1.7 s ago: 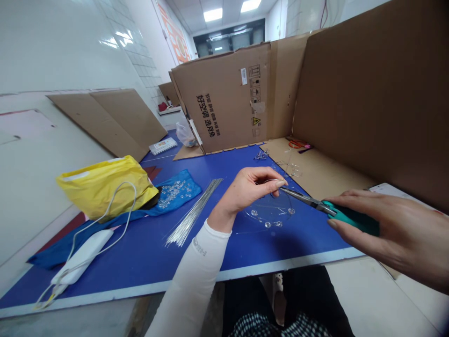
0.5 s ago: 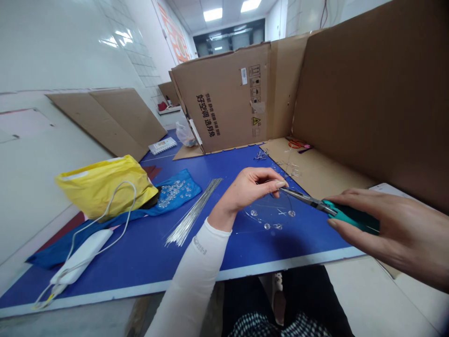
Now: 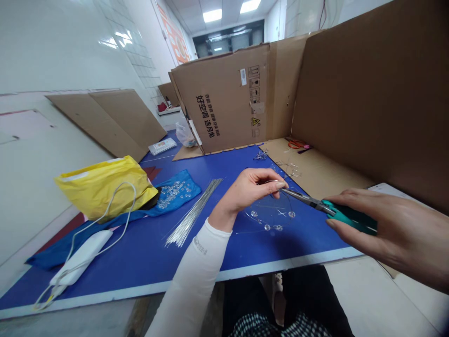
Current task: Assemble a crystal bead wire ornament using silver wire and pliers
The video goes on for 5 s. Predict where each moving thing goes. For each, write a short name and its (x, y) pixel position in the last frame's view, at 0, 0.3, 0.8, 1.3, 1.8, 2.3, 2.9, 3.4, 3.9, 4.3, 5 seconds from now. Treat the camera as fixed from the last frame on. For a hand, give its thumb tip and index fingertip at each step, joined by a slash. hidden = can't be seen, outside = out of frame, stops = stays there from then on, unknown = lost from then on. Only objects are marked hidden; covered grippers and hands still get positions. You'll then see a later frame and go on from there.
green-handled pliers: (328, 208) (331, 191) (325, 188) (335, 190) stops
silver wire ornament with crystal beads: (272, 210) (267, 196) (262, 193) (251, 191) (252, 183) (250, 184) (247, 182) (248, 179) (254, 179) (257, 179) (251, 169)
left hand: (288, 184)/(285, 187) (273, 169)/(272, 175) (267, 167)/(264, 174) (259, 168)/(259, 172) (255, 166)/(254, 165) (254, 163)/(251, 169) (248, 161)/(246, 167) (247, 156)/(246, 163) (251, 157)/(249, 164) (256, 156)/(253, 163) (239, 149)/(239, 158)
right hand: (328, 222)/(322, 208) (327, 200)/(325, 192) (316, 183)/(319, 186) (255, 151)/(254, 154) (260, 147)/(260, 150) (262, 150)/(258, 139) (259, 154)/(261, 156) (257, 152)/(253, 153) (263, 151)/(258, 153) (262, 148)/(260, 149) (261, 161)/(255, 151)

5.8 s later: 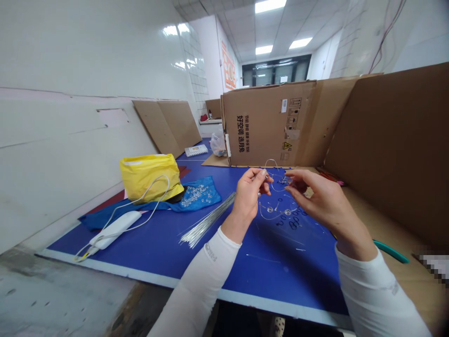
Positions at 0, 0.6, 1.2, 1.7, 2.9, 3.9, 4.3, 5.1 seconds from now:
right hand: (288, 186)/(283, 176) (295, 186)/(292, 181) (292, 184)/(288, 182) (288, 184)/(286, 180) (291, 183)/(289, 179) (302, 184)/(299, 179) (301, 180)/(298, 179) (284, 188)/(279, 179)

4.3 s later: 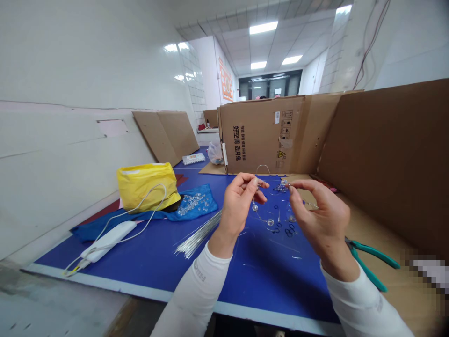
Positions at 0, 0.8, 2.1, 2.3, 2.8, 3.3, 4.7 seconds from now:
left hand: (260, 177)/(257, 180) (259, 180)/(262, 181) (261, 178)/(263, 181) (257, 179)/(262, 176) (274, 191)/(272, 184) (263, 186)/(269, 181) (264, 185)/(264, 187)
right hand: (292, 188)/(289, 187) (277, 196)/(273, 187) (282, 197)/(278, 194) (282, 198)/(278, 195) (282, 195)/(277, 192) (278, 191)/(275, 194) (268, 195)/(267, 196)

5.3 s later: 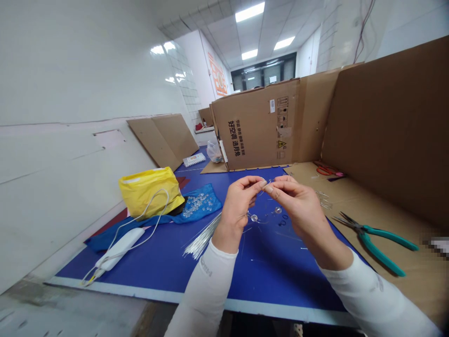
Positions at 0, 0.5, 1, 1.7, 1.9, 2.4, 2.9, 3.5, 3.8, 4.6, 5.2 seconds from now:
left hand: (270, 182)/(263, 184) (268, 180)/(264, 182) (265, 182)/(265, 185) (264, 183)/(269, 185) (262, 184)/(268, 185) (266, 185)/(270, 187) (266, 184)/(270, 186) (262, 184)/(266, 187) (260, 183)/(265, 184) (265, 182)/(268, 184) (264, 185)/(267, 187)
right hand: (265, 187)/(264, 189) (268, 187)/(267, 191) (269, 188)/(269, 195) (268, 189)/(269, 197) (266, 190)/(266, 197) (268, 191)/(268, 198) (266, 189)/(267, 198) (263, 191)/(262, 196) (262, 190)/(260, 193) (268, 187)/(265, 196) (265, 189)/(264, 200)

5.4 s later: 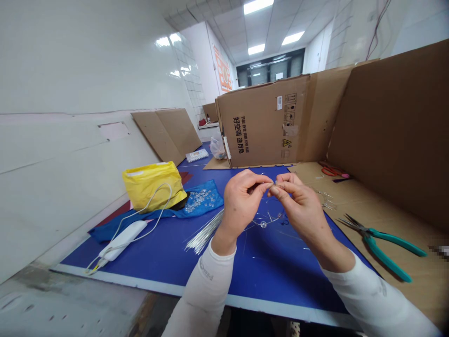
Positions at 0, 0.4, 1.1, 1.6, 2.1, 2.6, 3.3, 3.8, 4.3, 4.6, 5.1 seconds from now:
silver wire ornament with crystal beads: (271, 206) (270, 204) (274, 202) (273, 203) (270, 201) (270, 201) (273, 203) (274, 201) (270, 201) (274, 199) (272, 195)
left hand: (270, 182)/(274, 184) (266, 179)/(271, 181) (268, 179)/(272, 180) (268, 177)/(271, 179) (268, 177)/(268, 178) (268, 178)/(268, 178) (269, 179)/(271, 182) (267, 178)/(268, 180) (265, 177)/(265, 180) (265, 178)/(268, 180) (262, 176)/(264, 179)
right hand: (271, 187)/(268, 198) (269, 188)/(264, 189) (274, 183)/(275, 181) (273, 184)/(277, 182) (273, 189)/(273, 190) (275, 187)/(276, 187) (279, 183)/(283, 185) (282, 186)/(284, 186) (278, 190)/(278, 189) (279, 186)/(279, 185) (281, 183)/(279, 181)

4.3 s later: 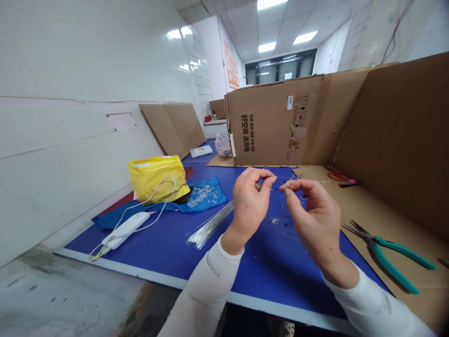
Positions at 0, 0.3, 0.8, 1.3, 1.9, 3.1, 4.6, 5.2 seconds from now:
silver wire ornament with crystal beads: (279, 201) (282, 199) (280, 195) (279, 194) (279, 194) (271, 200) (271, 205) (272, 213)
left hand: (274, 176)/(274, 179) (274, 177)/(277, 180) (271, 175)/(273, 178) (268, 175)/(270, 177) (270, 177)/(272, 180) (263, 183)/(265, 190) (267, 185)/(271, 186) (286, 196)/(283, 196)
right hand: (287, 191)/(287, 189) (289, 186)/(289, 185) (291, 183)/(288, 182) (292, 189)/(283, 185) (293, 194)/(290, 198) (292, 198)/(287, 207) (286, 189)/(279, 186) (285, 190)/(279, 189)

